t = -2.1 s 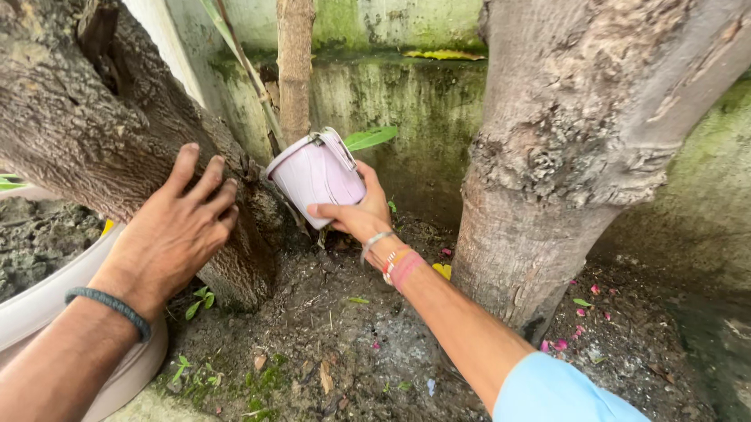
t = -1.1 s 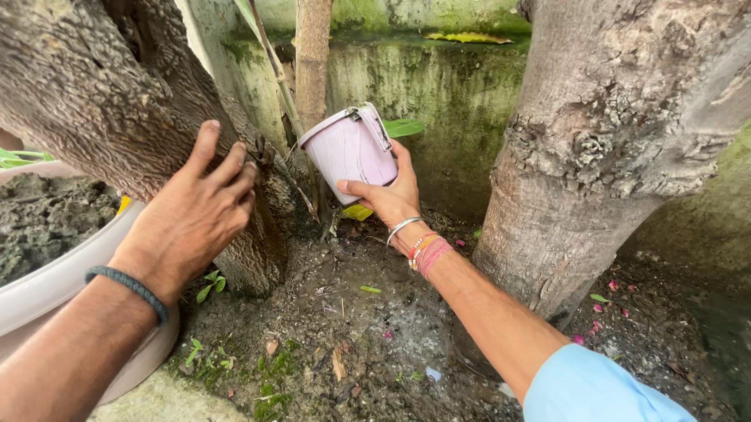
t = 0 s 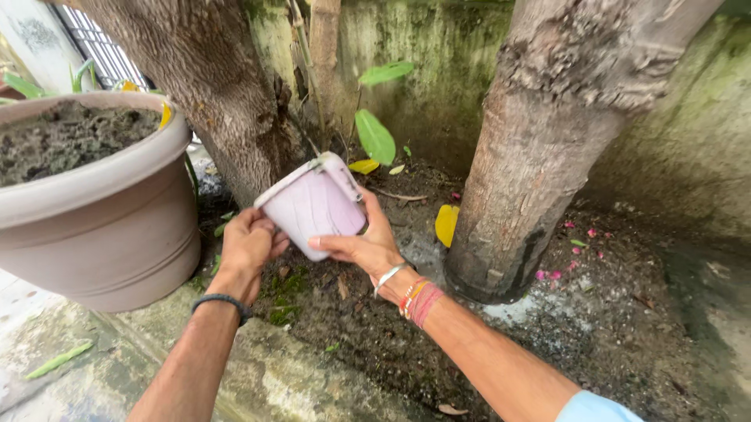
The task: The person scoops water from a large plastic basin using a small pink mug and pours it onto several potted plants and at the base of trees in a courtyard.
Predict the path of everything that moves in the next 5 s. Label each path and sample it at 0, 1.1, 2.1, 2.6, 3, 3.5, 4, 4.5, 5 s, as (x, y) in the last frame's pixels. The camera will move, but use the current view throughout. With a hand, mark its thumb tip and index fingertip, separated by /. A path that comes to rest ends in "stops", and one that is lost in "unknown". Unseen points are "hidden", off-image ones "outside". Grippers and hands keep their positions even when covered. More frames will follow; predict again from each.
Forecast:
small pink plastic mug: (315, 209) (356, 251) (376, 217) (342, 134) (386, 153) (325, 194) (370, 201) (457, 246) (583, 282)
left hand: (267, 226)/(275, 213) (311, 274)/(324, 256) (307, 241)/(314, 232) (307, 215)/(315, 178) (317, 227)/(324, 183) (327, 260)/(327, 240) (359, 265)/(362, 258) (401, 249)/(409, 240) (506, 272)/(499, 270)
right hand: (314, 244)/(347, 188) (361, 290)/(377, 224) (374, 252)/(389, 210) (330, 164)/(374, 115) (373, 182)/(412, 146) (326, 226)/(352, 166) (360, 236)/(402, 186) (447, 289)/(490, 222) (583, 350)/(607, 260)

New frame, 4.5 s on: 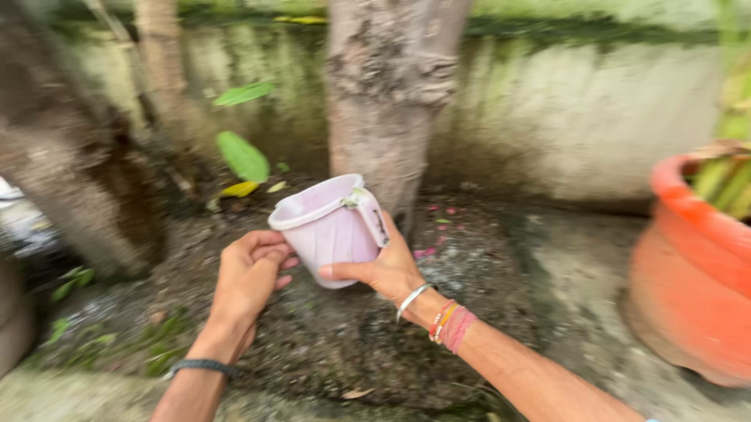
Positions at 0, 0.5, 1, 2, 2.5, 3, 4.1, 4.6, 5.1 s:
small pink plastic mug: (329, 232) (428, 230) (618, 245) outside outside outside outside outside outside
left hand: (280, 251)/(288, 241) (372, 241)/(369, 242) (554, 230)/(541, 229) outside outside outside outside outside outside
right hand: (326, 272)/(354, 204) (437, 283)/(445, 209) (610, 313)/(663, 212) outside outside outside outside outside outside

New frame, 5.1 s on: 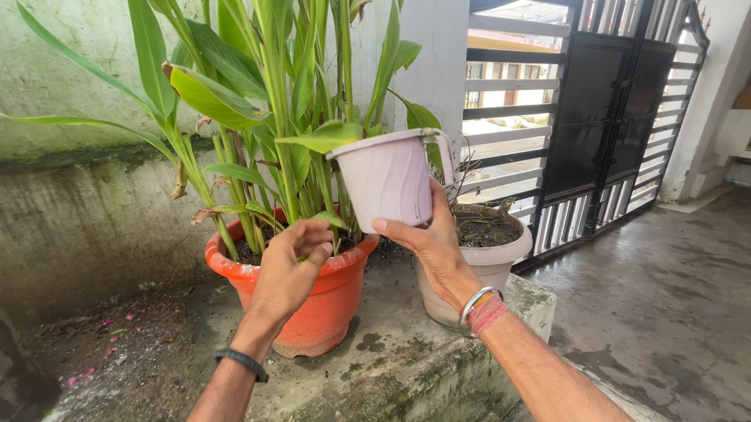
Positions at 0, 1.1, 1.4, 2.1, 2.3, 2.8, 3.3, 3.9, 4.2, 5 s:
small pink plastic mug: (387, 181) (210, 225) (205, 213) (221, 219) (221, 220) (221, 228) (224, 229) (227, 235) (227, 225) (393, 199)
left hand: (327, 248)/(328, 224) (215, 260)/(156, 219) (214, 236)/(170, 217) (228, 236)/(189, 227) (229, 238)/(188, 227) (224, 245)/(185, 235) (225, 246)/(190, 237) (228, 253)/(185, 240) (232, 258)/(185, 243) (375, 278)/(342, 242)
right hand: (380, 226)/(415, 177) (258, 256)/(270, 237) (287, 250)/(288, 237) (297, 245)/(291, 236) (307, 240)/(299, 232) (310, 238)/(302, 233) (320, 235)/(312, 229) (320, 233)/(313, 228) (306, 214)/(300, 214) (383, 240)/(402, 197)

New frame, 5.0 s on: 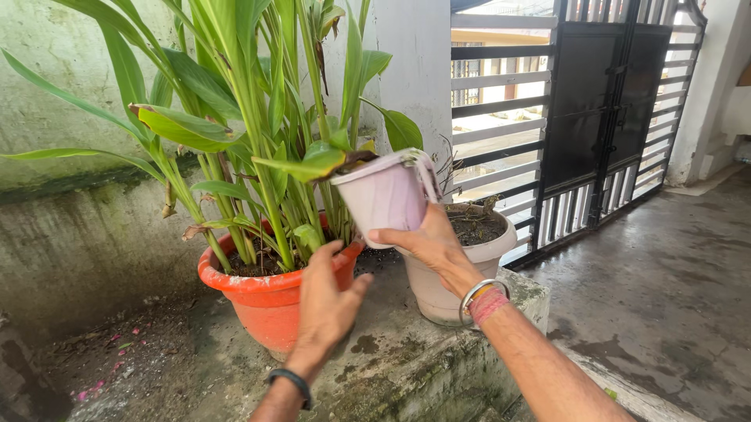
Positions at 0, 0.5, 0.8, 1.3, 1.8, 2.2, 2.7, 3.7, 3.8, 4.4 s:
small pink plastic mug: (383, 198) (367, 216) (374, 209) (395, 211) (265, 257) (95, 356) (77, 416) outside outside outside
left hand: (369, 278)/(336, 243) (314, 270)/(315, 259) (316, 275)/(316, 258) (313, 277)/(315, 266) (204, 315)/(211, 303) outside/(74, 401) outside outside outside outside
right hand: (372, 240)/(393, 196) (369, 256)/(410, 196) (368, 242)/(413, 191) (385, 243)/(420, 206) (263, 300)/(292, 241) (93, 408)/(160, 320) outside/(131, 369) outside outside outside

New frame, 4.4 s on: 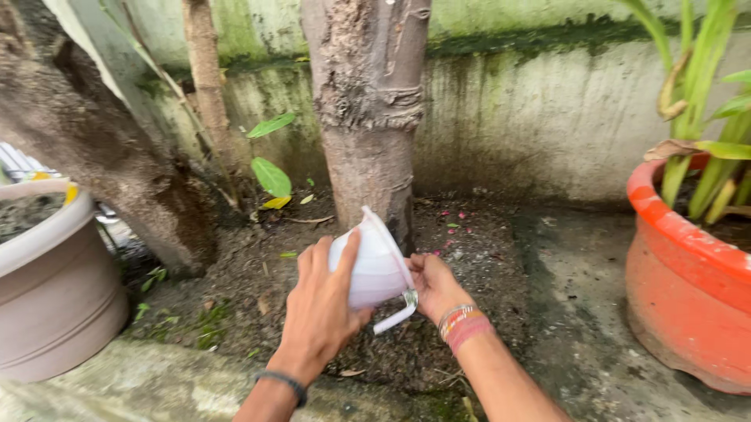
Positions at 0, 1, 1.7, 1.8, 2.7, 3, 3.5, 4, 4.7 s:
small pink plastic mug: (368, 267) (395, 245) (342, 156) (341, 160) (338, 174) (343, 139) (345, 11) outside hidden
left hand: (366, 315)/(356, 225) (369, 283)/(405, 207) (330, 178)/(366, 130) (324, 179)/(364, 131) (354, 201)/(295, 155) (303, 57)/(247, 67) outside unknown
right hand: (415, 256)/(396, 258) (393, 274)/(389, 258) (380, 192)/(379, 184) (378, 216)/(377, 200) (350, 144)/(373, 165) (414, 96)/(397, 145) outside/(407, 29) outside unknown

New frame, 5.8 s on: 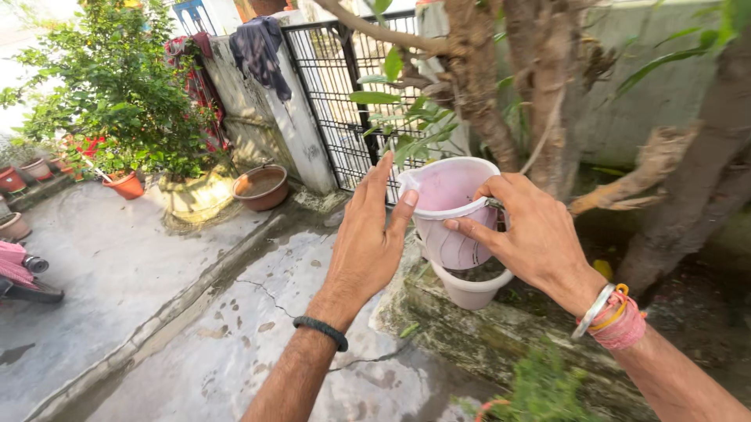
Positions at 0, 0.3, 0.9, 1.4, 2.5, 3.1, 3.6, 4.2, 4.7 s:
small pink plastic mug: (452, 212) (398, 183) (313, 133) (286, 109) (272, 64) (250, 62) (257, 72) (281, 140) (301, 184)
left hand: (410, 196)/(386, 156) (364, 168)/(351, 138) (287, 111)/(288, 93) (263, 91)/(270, 81) (265, 55)/(273, 54) (246, 53)/(254, 56) (264, 69)/(271, 71) (280, 130)/(285, 132) (298, 160)/(303, 163)
right hand: (455, 228)/(485, 199) (398, 198)/(425, 175) (305, 140)/(332, 131) (276, 114)/(300, 108) (267, 73)/(279, 67) (244, 71)/(254, 66) (249, 82)/(256, 79) (281, 139)/(286, 150) (310, 185)/(306, 191)

